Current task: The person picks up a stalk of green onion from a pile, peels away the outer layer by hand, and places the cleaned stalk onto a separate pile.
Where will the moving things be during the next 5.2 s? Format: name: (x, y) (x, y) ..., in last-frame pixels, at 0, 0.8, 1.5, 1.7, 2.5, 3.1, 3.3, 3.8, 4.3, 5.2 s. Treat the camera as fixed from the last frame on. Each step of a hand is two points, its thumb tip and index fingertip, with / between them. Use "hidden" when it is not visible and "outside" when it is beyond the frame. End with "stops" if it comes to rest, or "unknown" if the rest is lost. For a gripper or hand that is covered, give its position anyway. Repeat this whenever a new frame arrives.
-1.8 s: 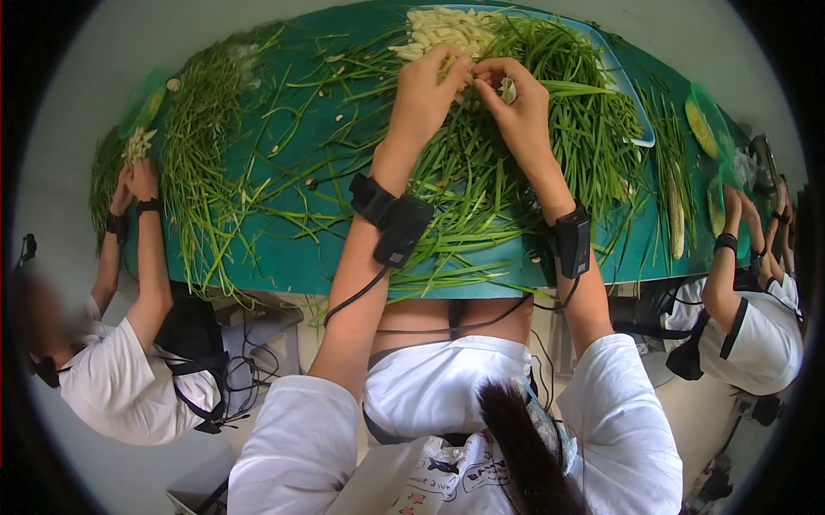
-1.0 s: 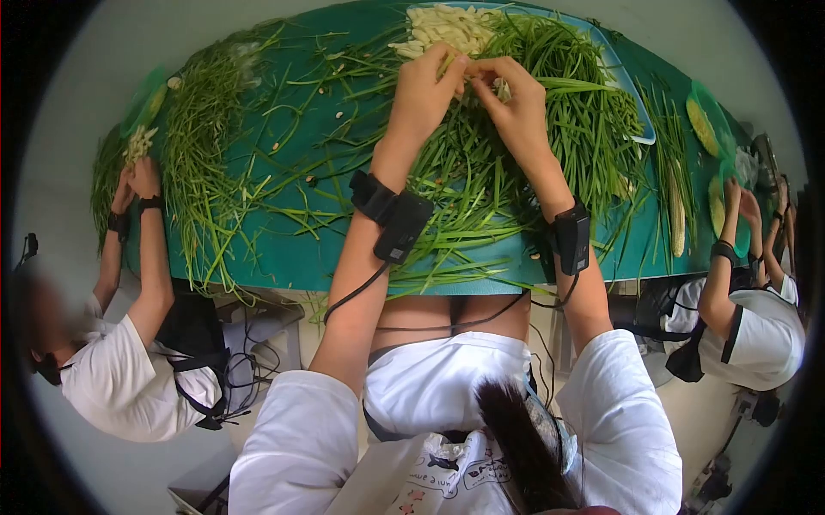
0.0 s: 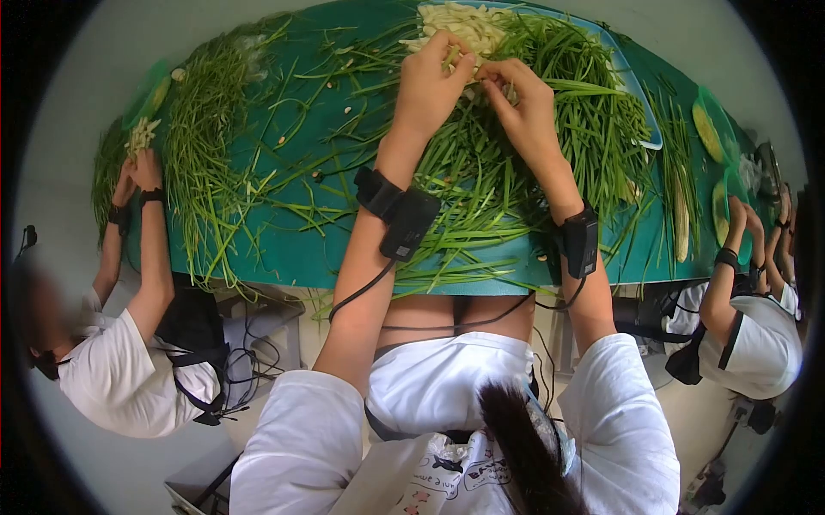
left hand: (475, 55)/(463, 52) (488, 77)/(487, 63) (489, 76)/(492, 57) (489, 77)/(494, 57) (482, 76)/(485, 62) (488, 79)/(485, 64) (488, 73)/(481, 63) (488, 68)/(484, 59) stops
right hand: (487, 83)/(484, 73) (490, 74)/(505, 62) (491, 77)/(498, 57) (490, 77)/(499, 57) (490, 78)/(495, 59) (498, 73)/(503, 67) (496, 72)/(503, 66) (495, 75)/(500, 71) stops

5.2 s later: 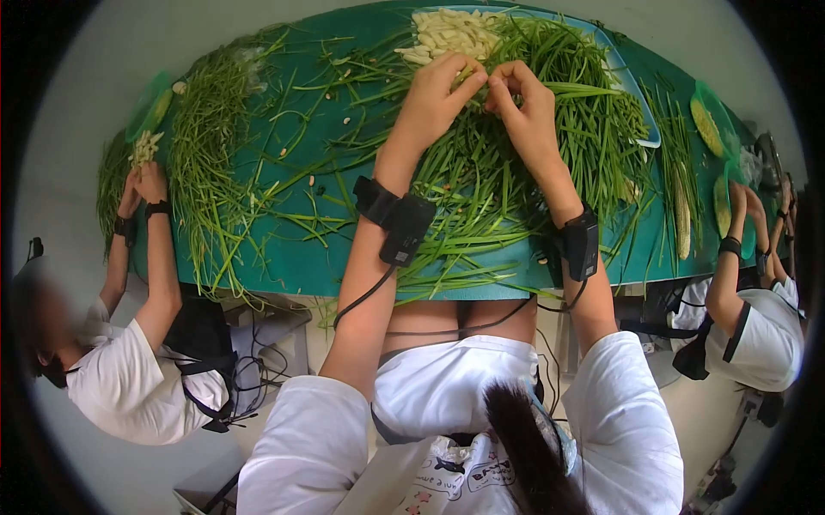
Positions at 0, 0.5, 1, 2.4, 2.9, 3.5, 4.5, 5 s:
left hand: (487, 75)/(478, 70) (479, 72)/(480, 71) (485, 78)/(478, 78) (488, 81)/(495, 78) (493, 79)/(504, 77) (488, 77)/(496, 84) (483, 86)/(481, 81) (477, 79)/(476, 74)
right hand: (491, 78)/(493, 83) (488, 80)/(490, 73) (491, 81)/(495, 72) (490, 75)/(492, 69) (497, 73)/(487, 64) (496, 73)/(494, 71) (500, 70)/(505, 73) (488, 80)/(490, 86)

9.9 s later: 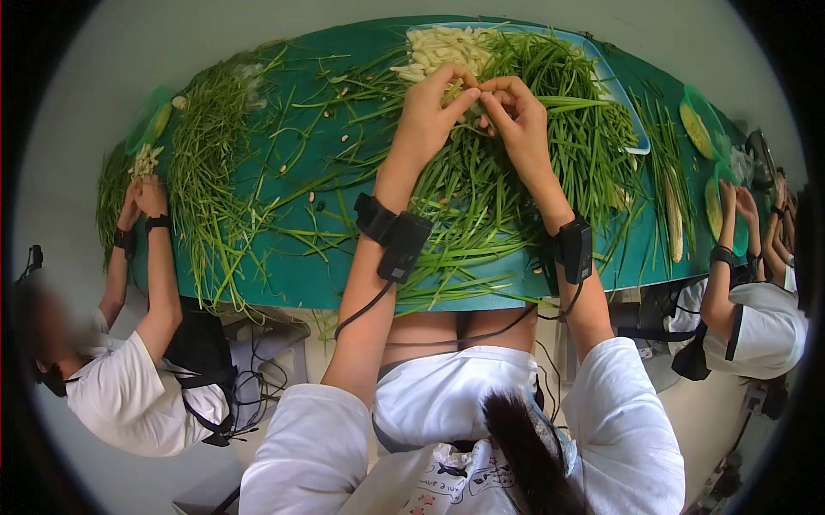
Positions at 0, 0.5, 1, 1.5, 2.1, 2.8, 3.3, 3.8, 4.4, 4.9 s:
short green onion stalk: (472, 94) (477, 101) (478, 106) (479, 102) (468, 113) (456, 141) (458, 141) (465, 131) (481, 122) (478, 123)
left hand: (479, 91)/(473, 89) (482, 94)/(476, 87) (478, 93)/(473, 84) (482, 95)/(476, 83) (460, 78)/(459, 74) (443, 66)/(447, 71) (452, 70)/(456, 76) (461, 74)/(467, 82) (483, 84)/(493, 86) (480, 85)/(488, 94)
right hand: (484, 94)/(481, 90) (485, 92)/(481, 93) (483, 93)/(483, 93) (484, 94)/(483, 94) (472, 103)/(472, 102) (443, 133)/(446, 123) (448, 126)/(451, 114) (459, 116)/(464, 106) (484, 96)/(480, 94) (483, 96)/(478, 95)

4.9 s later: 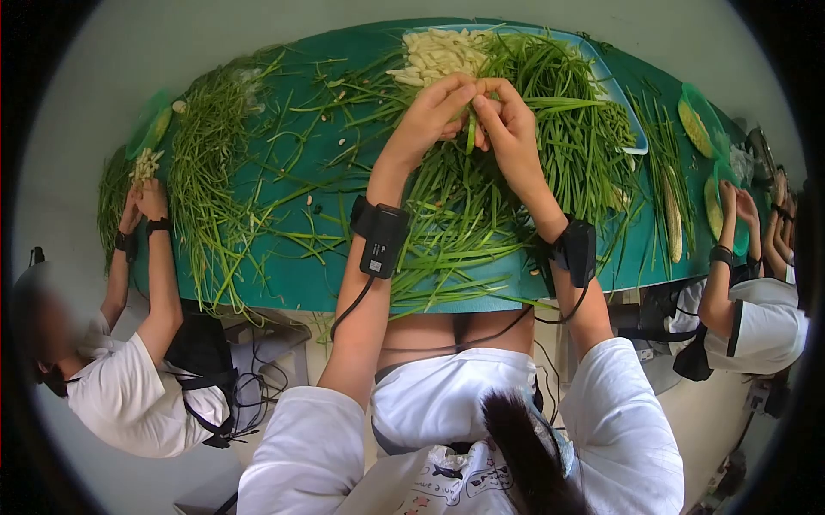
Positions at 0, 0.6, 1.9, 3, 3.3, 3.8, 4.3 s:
short green onion stalk: (472, 125) (474, 124) (471, 121) (463, 95) (460, 91) (432, 81) (441, 93)
left hand: (473, 87)/(482, 96) (477, 90)/(489, 94) (473, 92)/(486, 96) (466, 100)/(470, 100) (457, 86)/(460, 87) (443, 87)/(442, 80) (462, 106)/(456, 96)
right hand: (476, 98)/(471, 97) (478, 97)/(473, 98) (478, 96)/(474, 97) (471, 101)/(474, 95) (473, 101)/(474, 94) (479, 97)/(479, 95) (485, 94)/(490, 86)

